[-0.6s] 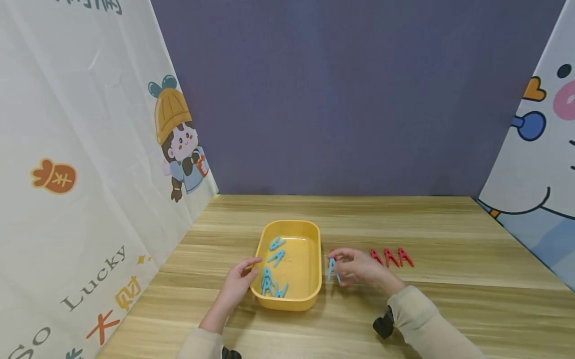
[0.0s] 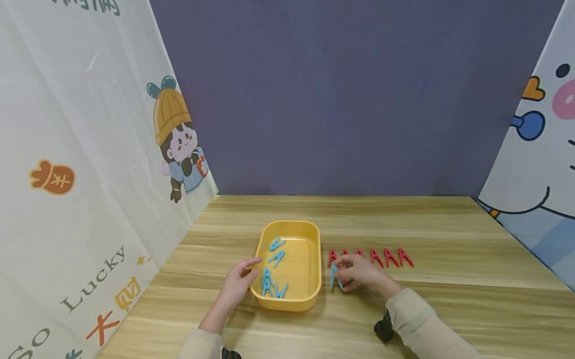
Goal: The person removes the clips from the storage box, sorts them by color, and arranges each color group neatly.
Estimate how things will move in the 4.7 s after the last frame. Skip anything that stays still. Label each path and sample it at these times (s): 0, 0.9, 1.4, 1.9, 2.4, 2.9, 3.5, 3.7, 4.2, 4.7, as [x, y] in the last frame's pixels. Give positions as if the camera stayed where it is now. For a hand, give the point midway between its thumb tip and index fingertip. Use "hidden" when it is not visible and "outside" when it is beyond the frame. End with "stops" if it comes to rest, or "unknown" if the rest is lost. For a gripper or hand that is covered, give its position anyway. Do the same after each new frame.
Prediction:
right hand: [336, 273] [337, 278] [337, 277] [337, 267] [328, 252] [312, 248] [294, 255] [286, 259] [276, 273] [276, 288]

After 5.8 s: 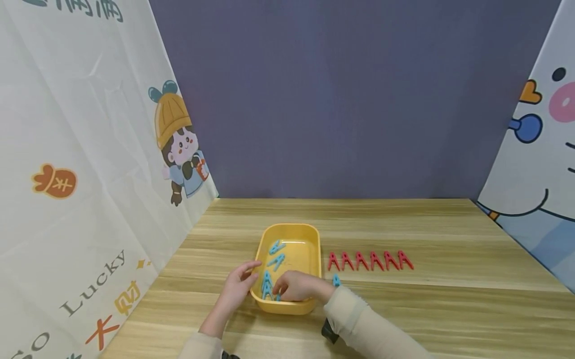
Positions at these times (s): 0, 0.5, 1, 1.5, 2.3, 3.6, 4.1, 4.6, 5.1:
blue plastic clip: [279, 296] [280, 289] [278, 282] [279, 277] [290, 271] [305, 260] [311, 256] [321, 254] [330, 253]
right hand: [280, 302] [281, 296] [278, 285] [281, 281] [290, 272] [306, 261] [314, 257] [323, 255] [333, 253]

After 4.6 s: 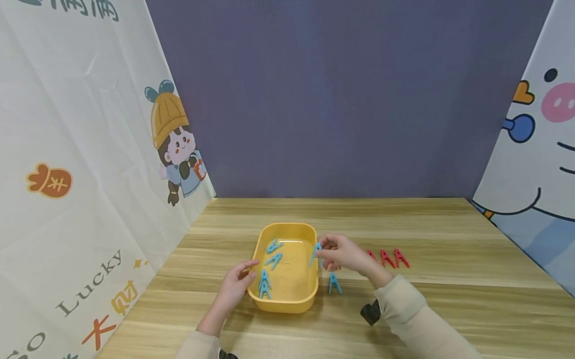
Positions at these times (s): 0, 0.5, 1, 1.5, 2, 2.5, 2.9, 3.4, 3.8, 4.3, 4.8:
blue plastic clip: [317, 253] [326, 252] [333, 254] [340, 256] [344, 264] [346, 278] stops
right hand: [320, 254] [329, 252] [335, 253] [342, 254] [346, 263] [347, 275] [350, 279] [351, 279] [351, 279] [343, 262] [329, 250]

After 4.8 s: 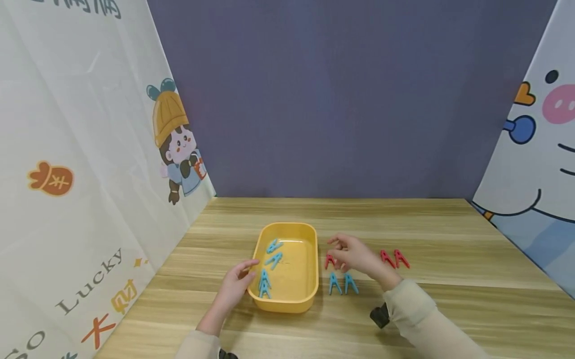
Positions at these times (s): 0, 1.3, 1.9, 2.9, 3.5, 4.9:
blue plastic clip: [264, 289] [264, 289] [264, 289] [262, 290] hidden [280, 273]
right hand: [330, 250] [285, 257] [272, 271] [265, 290] [259, 295] [280, 269]

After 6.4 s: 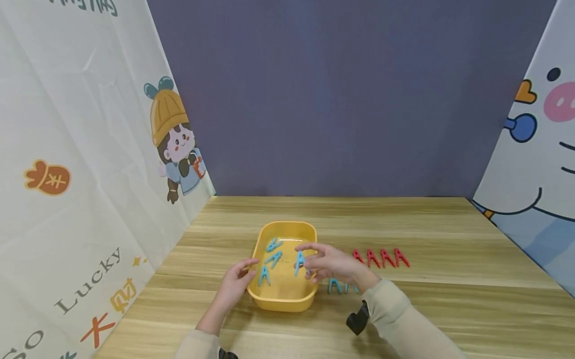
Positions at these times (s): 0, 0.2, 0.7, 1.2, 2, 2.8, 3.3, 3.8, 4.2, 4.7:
blue plastic clip: [300, 262] [305, 260] [314, 257] [320, 255] [334, 254] [345, 256] [351, 258] [358, 264] [362, 269] [364, 278]
right hand: [302, 260] [307, 257] [317, 254] [323, 251] [337, 250] [347, 252] [353, 255] [361, 261] [363, 265] [364, 273]

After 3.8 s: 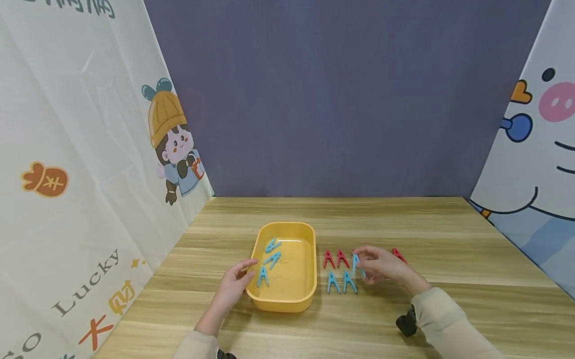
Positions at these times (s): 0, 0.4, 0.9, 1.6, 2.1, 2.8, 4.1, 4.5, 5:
blue plastic clip: [357, 264] [360, 269] [363, 278] [363, 281] [364, 281] [363, 281] [363, 281] hidden hidden
right hand: [359, 261] [361, 265] [362, 273] [363, 277] [365, 275] [362, 270] [318, 247] [302, 248] [288, 254]

